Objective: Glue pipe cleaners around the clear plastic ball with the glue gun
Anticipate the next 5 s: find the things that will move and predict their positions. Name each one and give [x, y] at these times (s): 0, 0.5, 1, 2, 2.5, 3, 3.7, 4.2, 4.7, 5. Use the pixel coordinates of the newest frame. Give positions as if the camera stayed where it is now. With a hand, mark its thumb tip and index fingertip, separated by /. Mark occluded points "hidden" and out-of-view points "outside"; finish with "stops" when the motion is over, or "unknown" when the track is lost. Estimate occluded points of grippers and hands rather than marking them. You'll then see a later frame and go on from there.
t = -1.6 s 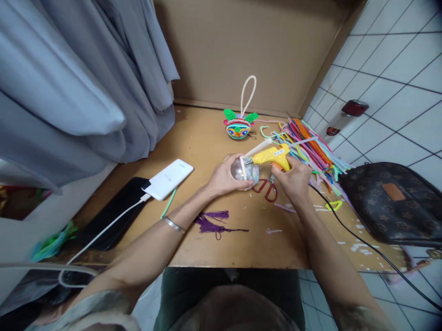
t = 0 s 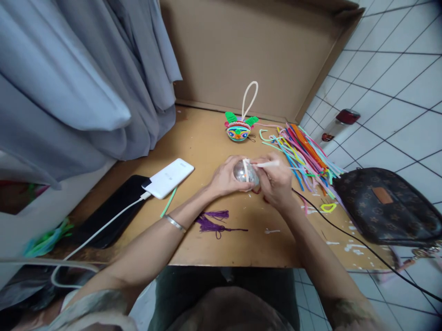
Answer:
pale pink pipe cleaner: [257, 165] [260, 184] stops
left hand: [252, 185]/[248, 161] [250, 183]/[248, 159] [250, 184]/[249, 161] [249, 185]/[249, 162] [248, 185]/[249, 162] [248, 184]/[249, 162] [248, 183]/[248, 163] [251, 182]/[251, 162] [252, 201]/[255, 166] [251, 202]/[254, 167]
right hand: [256, 168]/[247, 165] [255, 181]/[246, 179] stops

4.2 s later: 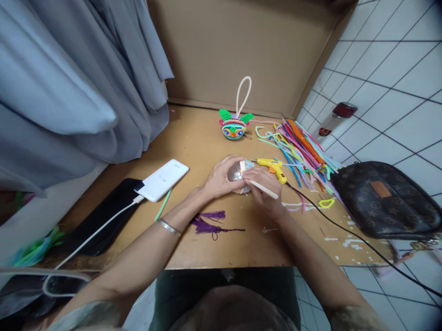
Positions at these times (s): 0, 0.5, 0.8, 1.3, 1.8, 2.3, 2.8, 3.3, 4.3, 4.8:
clear plastic ball: [240, 176] [241, 179] [241, 180] [241, 179] [239, 170] [237, 167] [234, 167] [235, 166] [235, 170] [235, 171]
yellow glue gun: [272, 166] [272, 166] [272, 166] [272, 166] [270, 164] [271, 164] [275, 159] [269, 156] [265, 157] [264, 156]
pale pink pipe cleaner: [251, 182] [252, 181] [252, 181] [251, 180] [235, 159] [231, 156] [227, 155] [230, 155] [232, 156] [233, 156]
left hand: [246, 181]/[245, 160] [248, 200]/[249, 164] [247, 202]/[249, 165] [245, 194]/[248, 163] [246, 182]/[238, 155] [243, 176]/[232, 154] [243, 175]/[230, 153] [241, 176]/[232, 153] [241, 180]/[235, 155] [241, 181]/[236, 155]
right hand: [250, 181]/[238, 181] [249, 181]/[239, 181] [249, 181]/[240, 181] [247, 180]/[239, 178] [278, 163]/[278, 152] [267, 170]/[280, 171] [275, 163]/[281, 164] [264, 164]/[273, 161] [262, 165]/[269, 160] [262, 166]/[269, 163]

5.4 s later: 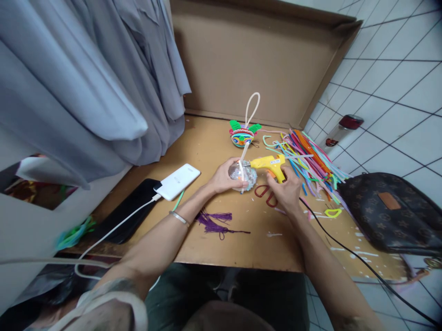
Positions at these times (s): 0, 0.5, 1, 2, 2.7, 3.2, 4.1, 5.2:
yellow glue gun: [270, 165] [270, 164] [270, 164] [270, 164] [269, 165] [269, 164] [270, 163] [281, 174]
pale pink pipe cleaner: [241, 163] [240, 160] [241, 163] [240, 162] [241, 162] [241, 162] [241, 162] [250, 167]
left hand: [247, 185]/[243, 162] [246, 183]/[243, 160] [247, 186]/[245, 162] [246, 184]/[243, 161] [246, 184]/[244, 161] [246, 185]/[244, 161] [247, 185]/[244, 161] [252, 192]/[251, 165]
right hand: [268, 173]/[274, 175] [270, 173]/[276, 173] [268, 173]/[275, 173] [268, 173]/[275, 172] [267, 173]/[273, 173] [268, 172]/[273, 172] [268, 172]/[274, 172] [267, 175]/[277, 155]

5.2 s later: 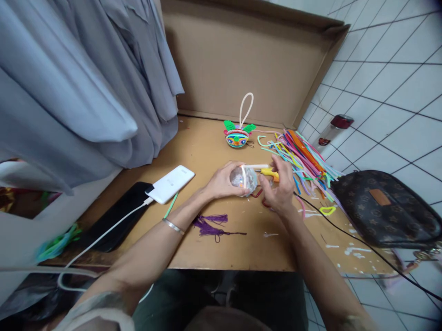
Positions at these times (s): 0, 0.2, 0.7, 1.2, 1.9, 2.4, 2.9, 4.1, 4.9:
pale pink pipe cleaner: [245, 167] [253, 176] [247, 181] [246, 181] [246, 182] [245, 181] [245, 178] [244, 177] [242, 174]
right hand: [262, 175]/[271, 155] [258, 180]/[255, 166] [252, 184]/[246, 183] [249, 186]/[244, 185] [249, 187]/[243, 187] [249, 187]/[244, 187] [247, 188]/[241, 187] [247, 187]/[240, 185] [250, 186]/[242, 175]

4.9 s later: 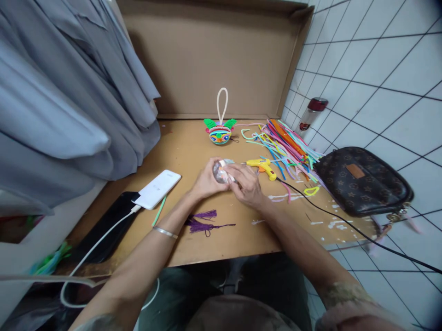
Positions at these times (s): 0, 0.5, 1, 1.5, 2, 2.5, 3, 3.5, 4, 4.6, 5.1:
yellow glue gun: [262, 165] [259, 164] [262, 162] [256, 150] [247, 154] stops
pale pink pipe cleaner: [224, 168] [214, 165] [215, 165] [214, 165] [216, 167] stops
left hand: [231, 183]/[222, 162] [229, 176]/[210, 161] [230, 179]/[213, 161] [227, 180]/[212, 162] [227, 183]/[215, 161] stops
right hand: [231, 178]/[222, 169] [257, 166]/[269, 165] [263, 166]/[268, 167] [255, 158]/[260, 158] [247, 164]/[252, 156] [246, 164]/[251, 158] [247, 164]/[250, 159] [247, 165]/[251, 161] [247, 165]/[250, 163] stops

